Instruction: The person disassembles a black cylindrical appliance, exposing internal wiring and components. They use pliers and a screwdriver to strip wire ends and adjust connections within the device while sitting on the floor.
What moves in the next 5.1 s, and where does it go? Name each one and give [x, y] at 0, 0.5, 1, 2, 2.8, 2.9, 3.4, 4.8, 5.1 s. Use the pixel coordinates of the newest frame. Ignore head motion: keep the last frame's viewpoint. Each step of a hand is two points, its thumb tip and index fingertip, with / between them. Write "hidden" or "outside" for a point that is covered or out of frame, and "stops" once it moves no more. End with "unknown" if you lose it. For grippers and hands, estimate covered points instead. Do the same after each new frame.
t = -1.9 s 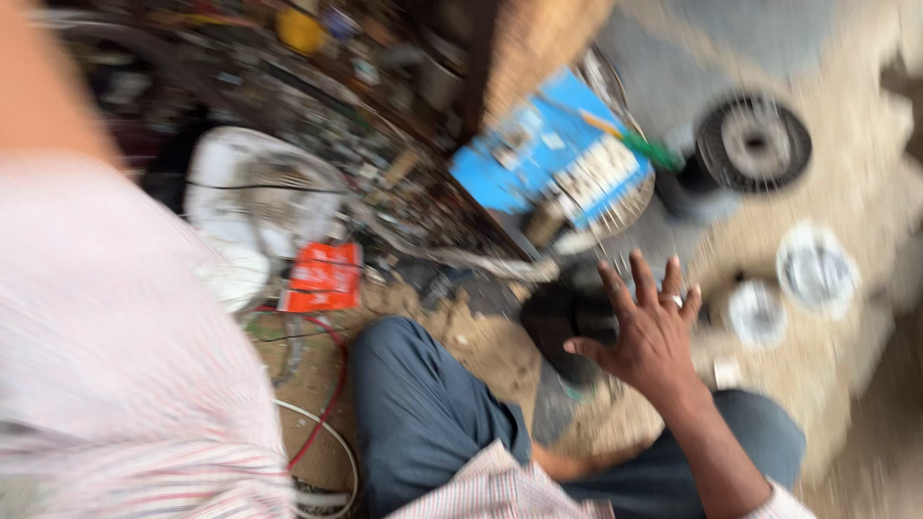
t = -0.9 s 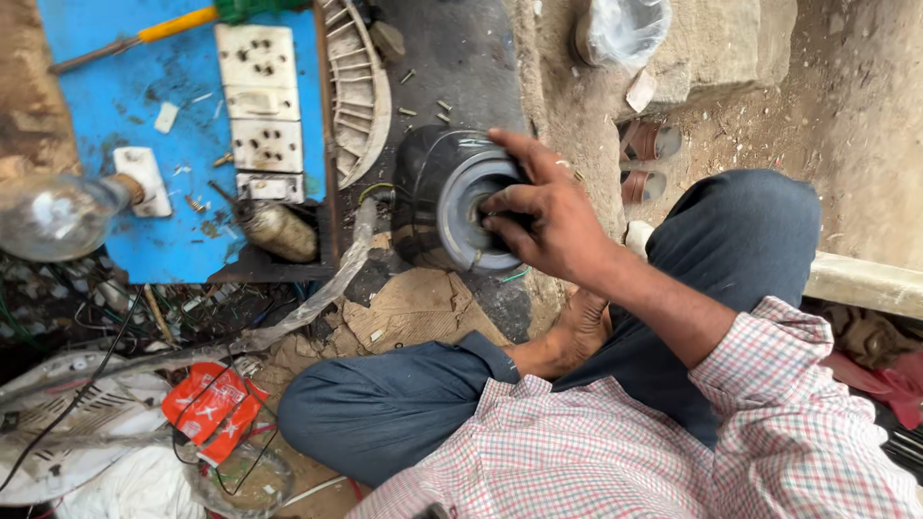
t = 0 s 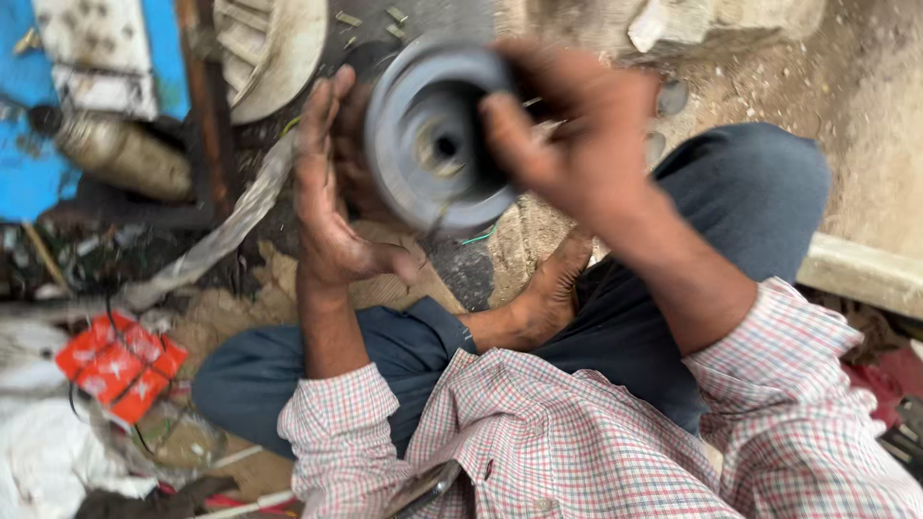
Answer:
black appliance top cover with grey rim: [433, 137] [455, 81] [476, 29] [481, 44] [481, 44] [481, 44] [481, 44] [481, 44] outside
black appliance base with motor and wires: [361, 130] [451, 130] [461, 135] [476, 114] [472, 113] [473, 120] [470, 177] [467, 188] [464, 195]
left hand: [411, 271]/[327, 100] [475, 201]/[405, 94] [447, 243]/[361, 107] [343, 135]/[348, 142] [364, 147]/[362, 149] [363, 152]/[371, 158] [384, 232]/[387, 224] [450, 62]/outside [462, 8]/outside

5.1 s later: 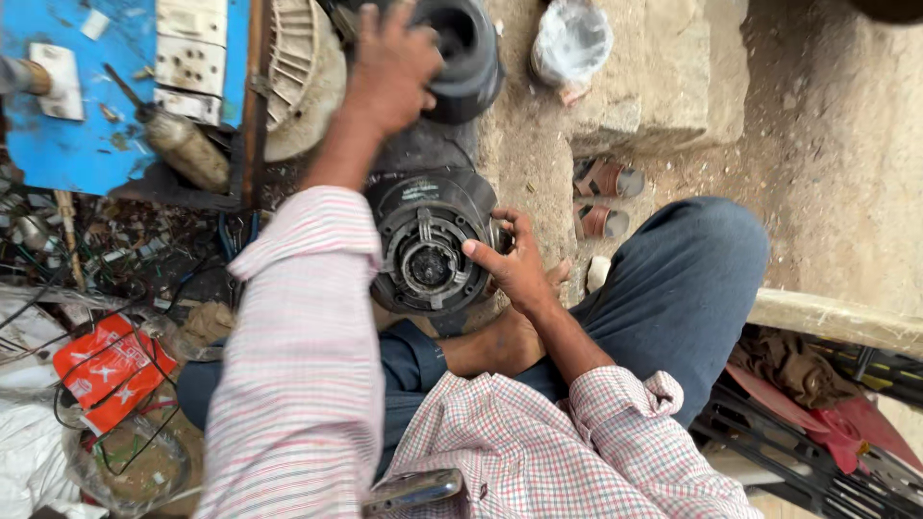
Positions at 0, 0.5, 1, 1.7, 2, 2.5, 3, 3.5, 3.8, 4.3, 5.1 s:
black appliance top cover with grey rim: [456, 55] [403, 118] [382, 312] [418, 271] [419, 278] [403, 278] [396, 270] [393, 287] [396, 281] [397, 283] [409, 239]
black appliance base with motor and wires: [430, 245] [429, 251] [469, 220] [472, 233] [473, 232] [463, 224] [464, 224] [465, 224] [465, 220] [468, 223] [471, 226]
left hand: [430, 92]/[431, 64] [311, 117]/[350, 75] [403, 368]/[377, 348] [429, 327]/[406, 306] [428, 330]/[405, 312] [415, 334]/[391, 314] [412, 326]/[388, 308] [418, 342]/[338, 263] [419, 320]/[339, 239] [421, 324]/[343, 234] [373, 271]/[378, 261]
right hand: [471, 245]/[497, 210] [469, 244]/[497, 209] [473, 237]/[500, 203] [488, 222]/[501, 204] [503, 190]/[485, 201] stops

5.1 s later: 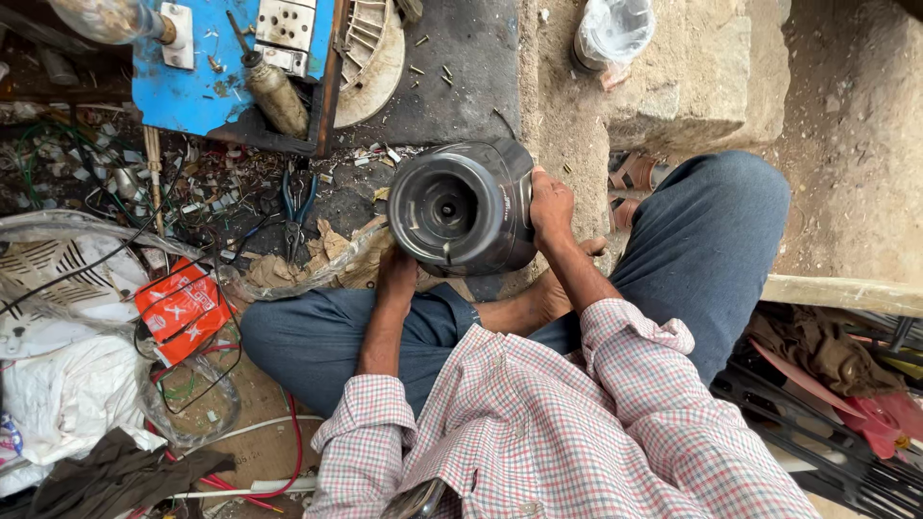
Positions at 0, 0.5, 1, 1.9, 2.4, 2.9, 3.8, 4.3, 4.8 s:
black appliance top cover with grey rim: [453, 206] [476, 225] [468, 190] [488, 209] [501, 187] [520, 183] [544, 183] hidden hidden
black appliance base with motor and wires: [508, 202] [437, 201] [435, 238] [406, 236] [416, 225] [431, 215] [420, 237] [415, 239] [425, 253]
left hand: [415, 242]/[420, 235] [399, 222]/[413, 220] [384, 211]/[394, 237] [403, 260]/[411, 244] [427, 281]/[428, 241] [484, 266]/[473, 243] [484, 300]/[467, 284] [487, 275]/[478, 280] [499, 287]/[495, 291]
right hand: [539, 165]/[525, 185] [533, 171]/[517, 184] [518, 182]/[516, 213] [514, 268]/[449, 186] [548, 233]/[489, 143] [559, 227]/[515, 132] [596, 229]/[572, 103] [511, 223]/[483, 214] [483, 239]/[464, 243]

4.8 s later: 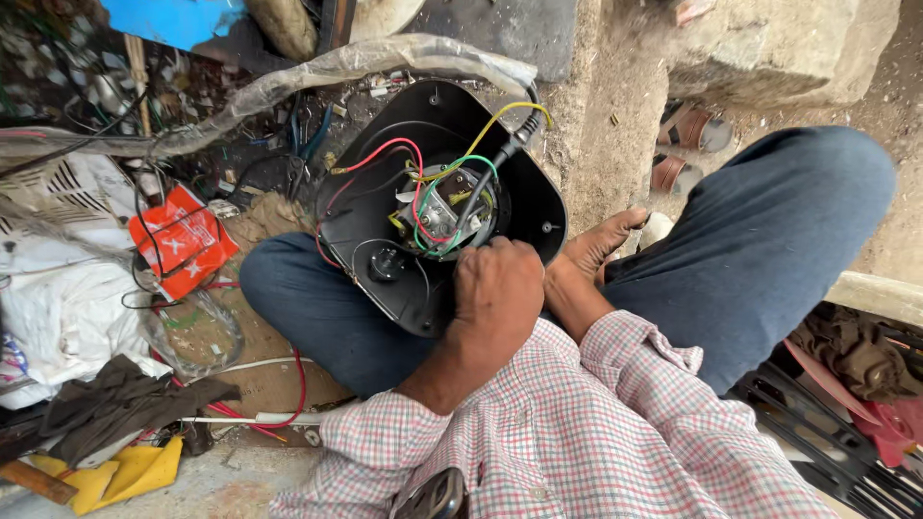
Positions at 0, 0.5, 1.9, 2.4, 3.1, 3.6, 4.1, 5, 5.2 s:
black appliance base with motor and wires: [437, 206] [436, 215] [446, 202] [454, 200] [442, 195] [447, 185] [452, 181] [409, 201] [409, 201]
left hand: [518, 259]/[513, 262] [507, 270]/[500, 262] [515, 262]/[504, 260] [514, 260]/[505, 255] [512, 265]/[507, 263] [520, 267]/[508, 272] [515, 264]/[510, 252] [285, 194]/[279, 176] [296, 175]/[291, 173]
right hand: [504, 194]/[482, 197] [509, 197]/[490, 202] [595, 135]/[596, 77] unknown

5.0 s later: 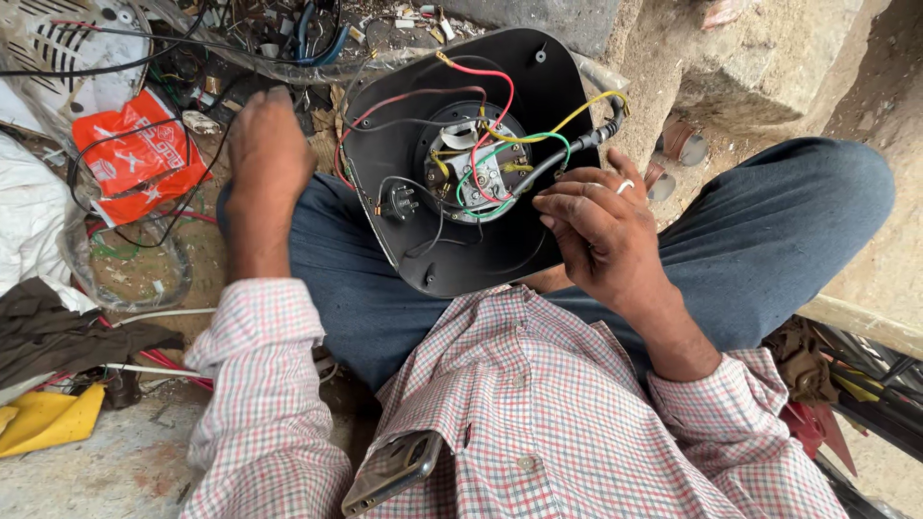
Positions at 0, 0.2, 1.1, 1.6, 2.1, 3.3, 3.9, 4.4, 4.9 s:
blue-handled pliers: [314, 49] [314, 49] [571, 270] [609, 224] [773, 223] [682, 268] [661, 291] [700, 270] [741, 252]
left hand: [286, 129]/[282, 106] [296, 111]/[289, 108] [499, 335]/[503, 302] [579, 261]/[583, 238] [545, 276]/[550, 256] [537, 246]/[532, 198] [531, 250]/[531, 198] [450, 249]/[449, 228] [305, 216]/[295, 209]
right hand: [546, 215]/[537, 202] [615, 215]/[614, 208] [631, 341]/[610, 325] [597, 279]/[595, 259] [861, 201]/[863, 203] [894, 335]/[876, 232] [872, 378]/[793, 305] [883, 313]/[836, 278] [851, 264]/[842, 234]

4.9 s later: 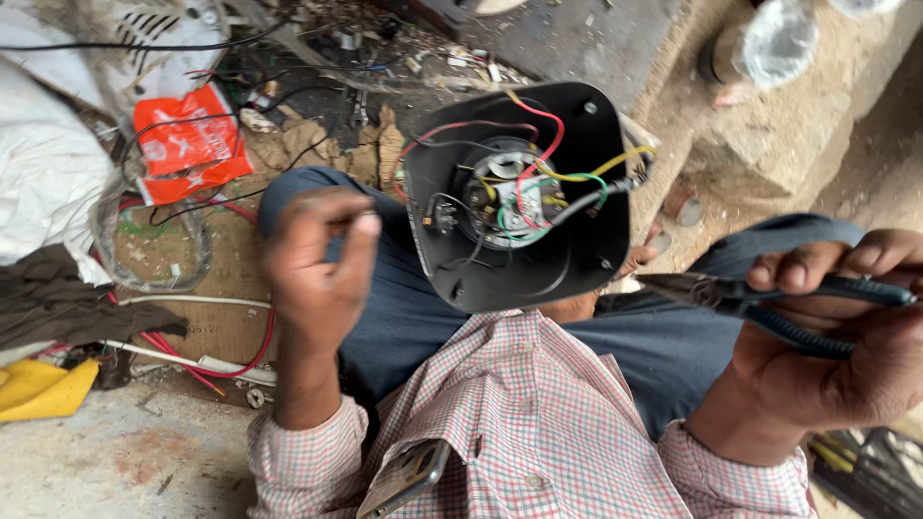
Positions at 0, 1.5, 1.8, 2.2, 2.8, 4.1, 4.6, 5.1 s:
black appliance base with motor and wires: [516, 196] [529, 190] [531, 191] [532, 192] [536, 190] [534, 190] [533, 191] [545, 188]
left hand: [365, 215]/[359, 207] [424, 274]/[457, 157] [427, 275]/[460, 153] [427, 272]/[463, 155] [433, 275]/[474, 152] [440, 278]/[458, 160] [444, 278]/[463, 168] [462, 275]/[482, 152]
right hand: [866, 320]/[857, 293] [576, 301]/[593, 259] [578, 302]/[596, 257] [583, 297]/[597, 259] [589, 297]/[601, 256] [593, 300]/[607, 255] stops

